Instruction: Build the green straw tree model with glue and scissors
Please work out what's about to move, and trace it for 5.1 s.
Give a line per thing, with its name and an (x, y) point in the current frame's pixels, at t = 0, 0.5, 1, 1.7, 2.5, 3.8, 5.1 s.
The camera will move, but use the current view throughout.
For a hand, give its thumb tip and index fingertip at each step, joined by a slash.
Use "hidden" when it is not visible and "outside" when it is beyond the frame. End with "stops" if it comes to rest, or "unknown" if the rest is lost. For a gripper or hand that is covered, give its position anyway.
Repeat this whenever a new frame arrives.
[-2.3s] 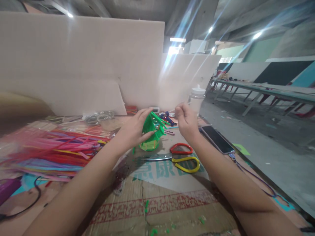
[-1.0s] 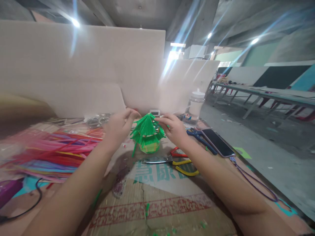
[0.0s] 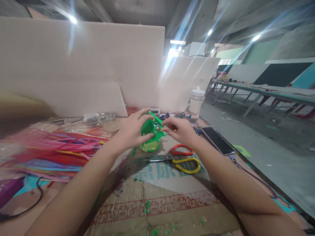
left hand: (153, 133)/(155, 119) (153, 132)/(154, 124) (152, 131)/(154, 124) (152, 133)/(154, 124) (153, 132)/(153, 123) (151, 124)/(153, 124) (152, 125)/(152, 119)
right hand: (162, 127)/(163, 127) (158, 131)/(156, 130) (158, 132)/(153, 128) (158, 126)/(159, 130) (154, 131)/(155, 135) (194, 97)/(196, 106) (151, 135)/(155, 139)

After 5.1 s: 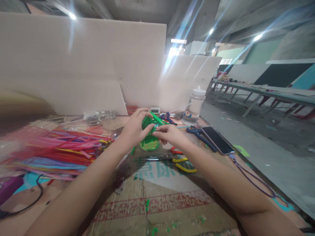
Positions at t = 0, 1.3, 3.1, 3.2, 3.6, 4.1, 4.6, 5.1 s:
left hand: (152, 124)/(153, 118) (150, 121)/(149, 111) (149, 120)/(153, 112) stops
right hand: (152, 134)/(155, 138) (172, 114)/(177, 120) (169, 130)/(164, 128) (173, 124)/(168, 121) (169, 122)/(165, 119) (163, 128)/(163, 126) stops

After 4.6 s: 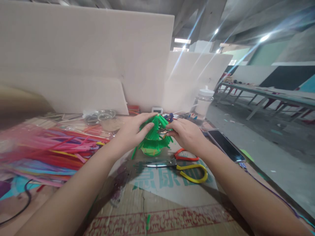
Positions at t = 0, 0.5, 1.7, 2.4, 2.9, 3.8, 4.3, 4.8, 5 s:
left hand: (154, 124)/(159, 114) (154, 124)/(158, 114) (152, 123)/(157, 114) (156, 127)/(154, 113) (154, 125)/(153, 113) (161, 128)/(160, 123) (155, 125)/(157, 124) (151, 122)/(152, 122) (128, 110)/(128, 114)
right hand: (165, 133)/(167, 130) (166, 132)/(167, 130) (173, 125)/(171, 120) (177, 124)/(180, 127) (177, 122)/(179, 127) (169, 131)/(158, 127) (166, 137)/(151, 126) (164, 142)/(152, 127) (174, 123)/(176, 131)

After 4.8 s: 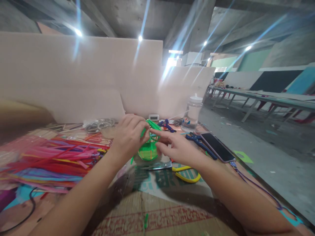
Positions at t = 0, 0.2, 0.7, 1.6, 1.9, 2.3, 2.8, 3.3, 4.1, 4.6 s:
left hand: (146, 128)/(146, 127) (126, 118)/(127, 122) (135, 122)/(138, 114) (149, 132)/(148, 121) (149, 132)/(148, 121) (147, 132)/(149, 122) (149, 130)/(149, 121) stops
right hand: (157, 144)/(147, 132) (166, 127)/(168, 135) (163, 132)/(155, 129) (159, 134)/(155, 130) (161, 134)/(154, 131) (163, 130)/(159, 125) (161, 131)/(159, 127) (162, 133)/(161, 131) (153, 141)/(156, 139) (153, 141)/(156, 140)

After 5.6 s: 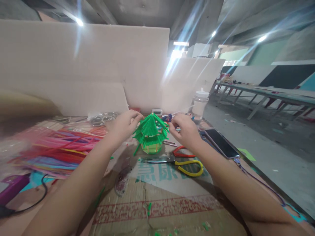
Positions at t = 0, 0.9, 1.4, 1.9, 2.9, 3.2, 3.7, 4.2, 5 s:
short green straw piece: hidden hidden hidden hidden (166, 107) (173, 102) (169, 115) (161, 127) (159, 129)
left hand: (142, 116)/(142, 120) (137, 149)/(136, 149) (113, 129)/(116, 126) (141, 123)/(146, 123) (156, 122)/(157, 113) (167, 137)/(168, 139) (127, 117)/(128, 117) (154, 118)/(155, 114) (155, 118)/(157, 115)
right hand: (169, 124)/(172, 129) (170, 140)/(170, 138) (180, 122)/(179, 123) (165, 131)/(160, 124) (175, 118)/(167, 120) (179, 115)/(170, 116) (173, 125)/(172, 130) (163, 137)/(166, 140) (162, 138)/(164, 141)

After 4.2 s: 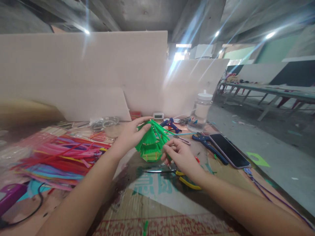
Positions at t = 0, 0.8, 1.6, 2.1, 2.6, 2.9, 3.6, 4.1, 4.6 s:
short green straw piece: (160, 134) (158, 136) (159, 139) (158, 138) (158, 139) (156, 145) (157, 139) (156, 140) (158, 138)
right hand: (162, 145)/(165, 148) (160, 146)/(163, 149) (160, 148)/(163, 151) (159, 150)/(159, 151) (160, 147)/(162, 155) (167, 139)/(165, 139) (159, 150)/(159, 149) (164, 143)/(167, 150) (158, 148)/(159, 150)

